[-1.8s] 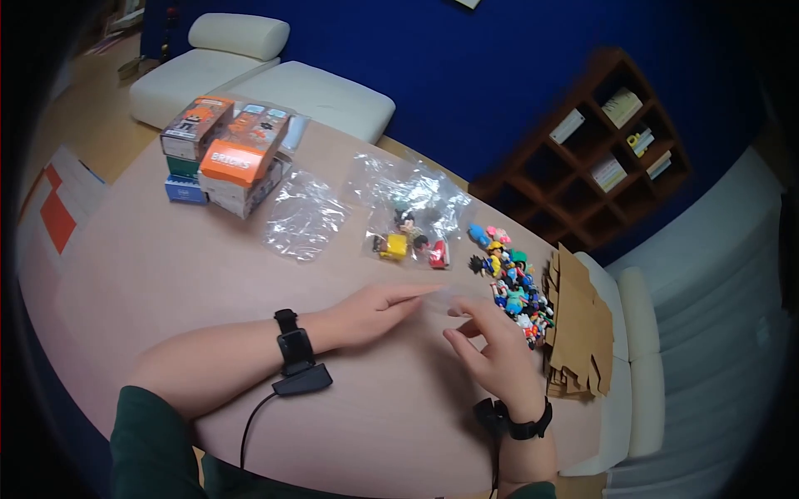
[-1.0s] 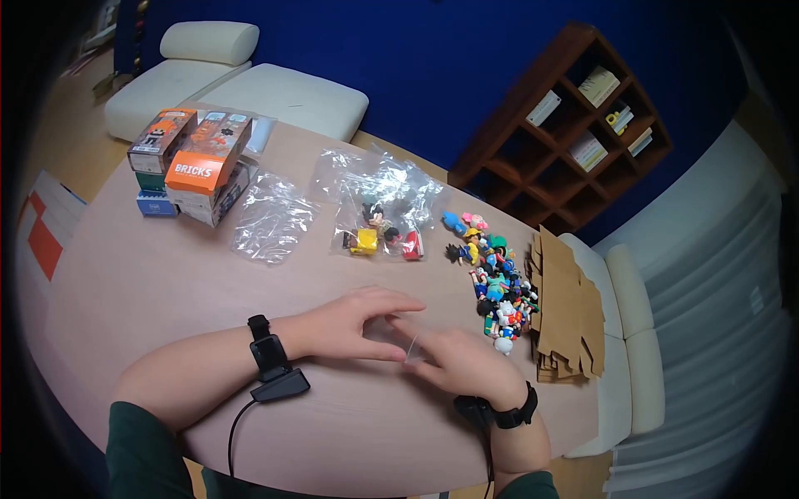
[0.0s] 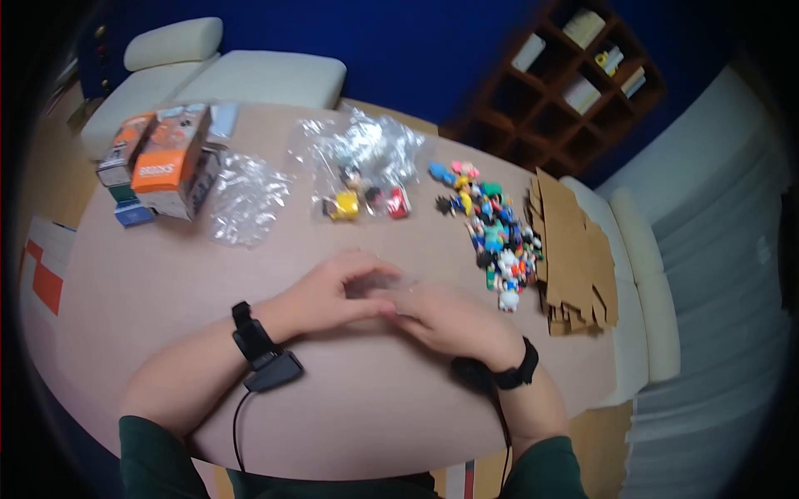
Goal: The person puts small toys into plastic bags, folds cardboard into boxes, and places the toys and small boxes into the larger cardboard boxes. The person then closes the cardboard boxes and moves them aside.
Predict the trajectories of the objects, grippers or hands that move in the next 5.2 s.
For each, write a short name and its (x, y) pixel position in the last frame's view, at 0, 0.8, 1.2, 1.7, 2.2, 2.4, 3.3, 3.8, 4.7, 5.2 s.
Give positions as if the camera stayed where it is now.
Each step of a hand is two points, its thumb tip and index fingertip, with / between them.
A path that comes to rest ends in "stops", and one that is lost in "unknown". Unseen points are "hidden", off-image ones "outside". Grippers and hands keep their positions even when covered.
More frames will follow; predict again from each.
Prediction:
clear zip bag: (381, 291) (383, 291) (364, 263) (372, 273) (375, 299) (386, 310) (380, 303) (385, 284) (374, 293) (347, 270)
teal pony toy: (493, 235) (493, 235) (491, 234) (489, 234) (411, 269) (428, 282) (380, 295) (378, 304) (368, 324) (355, 295)
left hand: (385, 313)/(392, 275) (395, 314)/(406, 274) (363, 241)/(377, 236) (376, 258)/(390, 251) (390, 297)/(407, 279) (391, 294)/(412, 292) (385, 280)/(406, 286) (376, 262)/(402, 258) (376, 262)/(376, 257) (335, 218)/(340, 224)
right hand: (395, 320)/(374, 297) (405, 306)/(386, 286) (476, 251)/(481, 206) (494, 244)/(495, 231) (444, 281)/(424, 252) (460, 292)/(437, 264) (421, 292)/(417, 268) (418, 251)/(432, 223) (397, 254)/(395, 252) (370, 295)/(379, 284)

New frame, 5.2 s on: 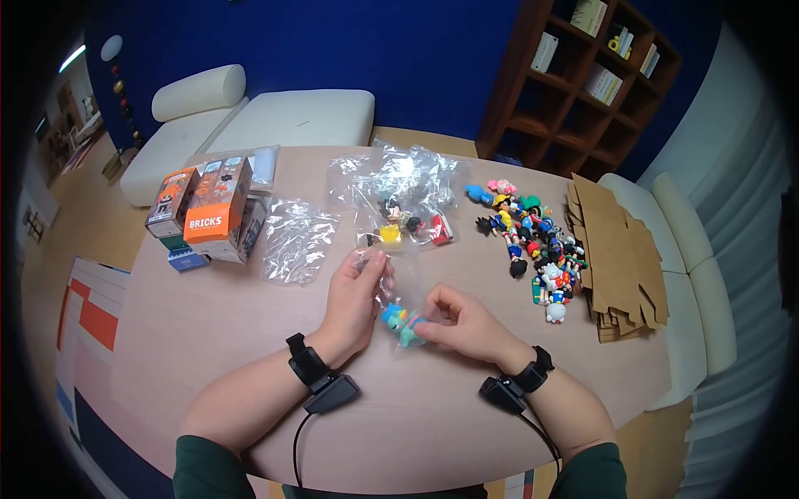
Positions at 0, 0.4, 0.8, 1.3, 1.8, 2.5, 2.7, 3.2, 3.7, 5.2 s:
clear zip bag: (395, 302) (424, 326) (430, 338) (431, 335) (442, 309) (413, 142) (421, 182) (422, 193) stops
teal pony toy: (403, 323) (418, 353) (423, 362) (428, 360) (432, 325) (405, 165) (422, 203) stops
clear zip bag: hidden hidden hidden hidden hidden hidden hidden (317, 231) (319, 238) (420, 319)
left hand: (379, 254)/(384, 260) (421, 289)/(423, 286) (428, 297)/(426, 296) (427, 292)/(429, 291) (444, 330)/(443, 290) (416, 164)/(388, 137) (420, 188)/(406, 178) (324, 263)/(308, 239) (317, 264)/(308, 240) (415, 300)/(416, 306)
right hand: (418, 322)/(425, 312) (436, 295)/(435, 292) (435, 297)/(436, 298) (433, 299)/(433, 293) (463, 276)/(462, 273) (448, 273)/(439, 278) (448, 276)/(440, 284) (439, 289)/(435, 295) (437, 296)/(432, 298) (447, 279)/(448, 275)

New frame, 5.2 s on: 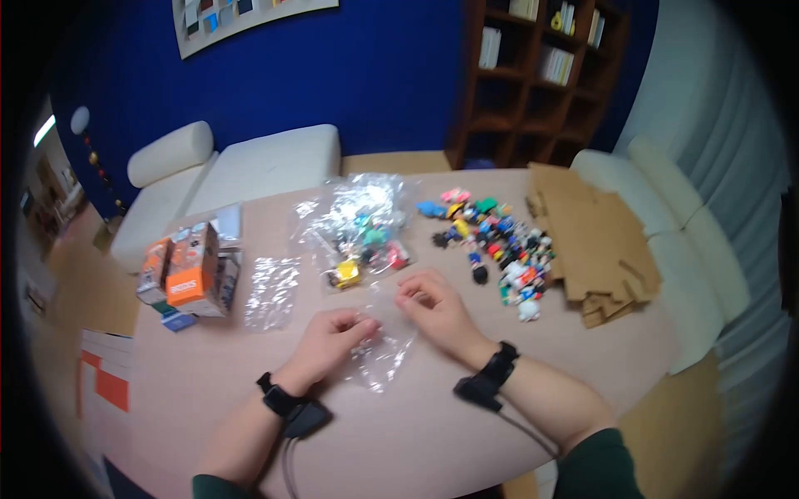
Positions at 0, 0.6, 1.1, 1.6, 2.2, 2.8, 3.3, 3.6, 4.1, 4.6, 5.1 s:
clear zip bag: (381, 343) (377, 339) (366, 344) (378, 364) (391, 358) (351, 315) (361, 336) (364, 341) (374, 352) (370, 355) (380, 337)
black-haired boy figurine in blue shirt: (477, 262) (477, 262) (477, 262) (477, 262) (477, 262) (475, 273) (473, 284) (430, 260) (417, 303) (377, 361) (390, 341)
left hand: (373, 327)/(378, 332) (374, 327)/(368, 337) (372, 327)/(373, 324) (388, 392)/(393, 329) (402, 377)/(398, 318) (366, 316)/(366, 285) (351, 314)/(375, 300) (359, 323)/(383, 307) (366, 350)/(398, 321) (361, 336)/(398, 317) (374, 328)/(393, 301)
right hand: (398, 302)/(399, 298) (397, 309)/(392, 286) (402, 342)/(398, 319) (416, 363)/(381, 346) (432, 379)/(379, 375) (444, 285)/(427, 255) (470, 292)/(471, 279) (434, 283)/(432, 251) (421, 313)/(416, 280) (410, 338)/(399, 321) (404, 292)/(406, 252)

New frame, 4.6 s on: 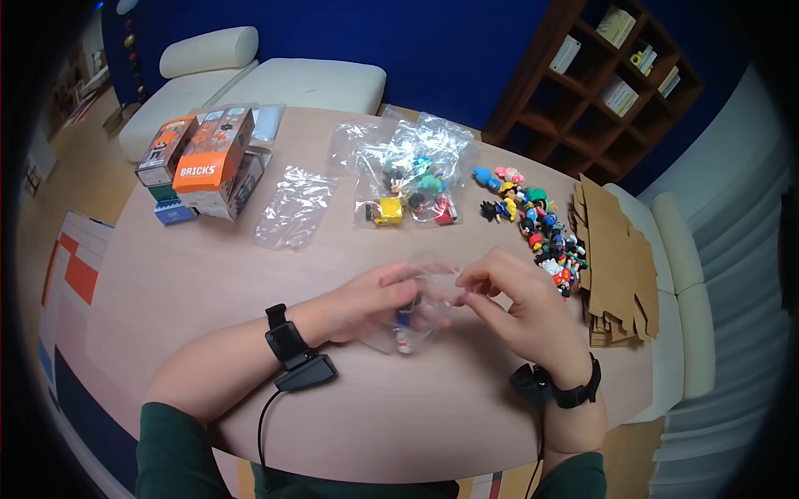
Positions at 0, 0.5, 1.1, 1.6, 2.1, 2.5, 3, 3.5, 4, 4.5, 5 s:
clear zip bag: (416, 308) (424, 290) (408, 298) (406, 319) (413, 311) (411, 312) (413, 313) (417, 314) (417, 317) (413, 313) (433, 271)
black-haired boy figurine in blue shirt: (407, 316) (421, 298) (400, 306) (402, 331) (408, 327) (407, 328) (407, 324) (412, 327) (413, 331) (407, 327) (418, 276)
left hand: (418, 283)/(450, 274) (428, 278)/(444, 256) (409, 257)/(424, 252) (421, 271)/(416, 273) (420, 270)/(422, 263) (416, 263)/(411, 265) (412, 263)/(410, 264) (418, 267)/(414, 265) (423, 282)/(423, 278) (412, 266)/(408, 266) (419, 273)/(427, 240)
right hand: (470, 300)/(465, 279) (470, 249)/(485, 208) (446, 261)/(441, 264) (435, 266)/(431, 266) (435, 268)/(432, 265) (434, 270)/(430, 266) (432, 273)/(431, 271) (433, 281)/(433, 276) (434, 277)/(433, 274) (435, 277)/(431, 275) (481, 245)/(473, 226)

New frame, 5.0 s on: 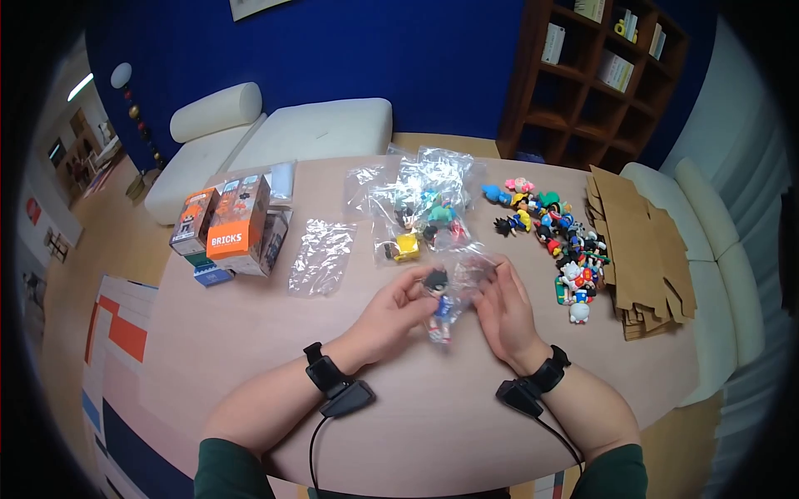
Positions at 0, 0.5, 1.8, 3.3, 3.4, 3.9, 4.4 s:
clear zip bag: (452, 297) (453, 315) (424, 182) stops
black-haired boy figurine in blue shirt: (439, 303) (460, 316) (421, 193) stops
clear zip bag: (322, 258) (322, 258) (330, 244) (409, 339) (405, 336) (431, 301) (422, 320)
left hand: (436, 302)/(441, 270) (456, 341)/(454, 281) (343, 275)/(334, 252) (432, 305)/(421, 308) (434, 304)/(427, 300) (441, 337)/(456, 274) (447, 350)/(459, 263)
right hand: (487, 267)/(479, 250) (470, 281)/(475, 278) (453, 290)/(447, 291) (448, 311)/(456, 296) (448, 316)/(454, 301) (446, 336)/(436, 305) (460, 344)/(422, 325)

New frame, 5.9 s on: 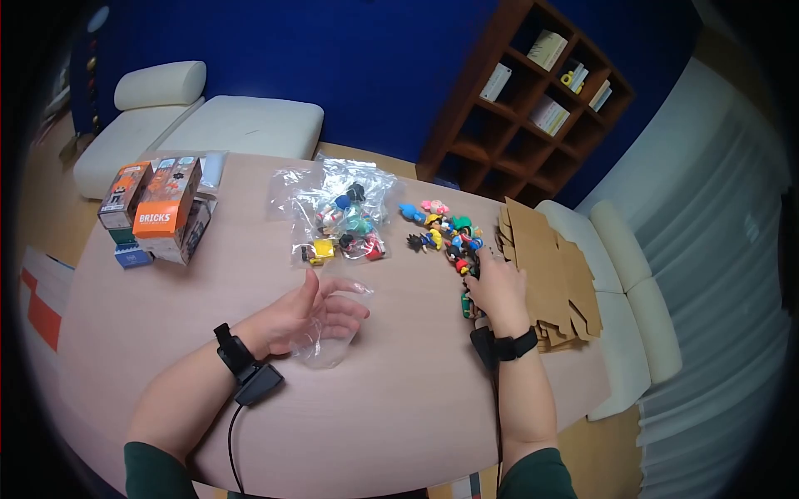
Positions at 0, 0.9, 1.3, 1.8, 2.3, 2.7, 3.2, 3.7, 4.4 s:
clear zip bag: (331, 323) (346, 347) (357, 355) (361, 326) (348, 327) (361, 327) (355, 342) stops
black and purple figurine: hidden (396, 321) (377, 337) (355, 344) (348, 332) (370, 345) (363, 365) stops
left hand: (311, 265)/(359, 291) (353, 331)/(382, 329) (365, 332)/(388, 333) (363, 328)/(388, 301) (341, 295)/(373, 298) (354, 304)/(362, 300) (353, 300)/(351, 300) (353, 306)/(350, 304) (353, 308)/(349, 306)
right hand: (472, 281)/(482, 263) (412, 324)/(408, 306) (383, 339)/(385, 314) (390, 307)/(403, 298) (383, 289)/(376, 290) (379, 291)/(378, 296) (365, 301)/(364, 299) (363, 307)/(364, 303) (361, 312)/(361, 306)

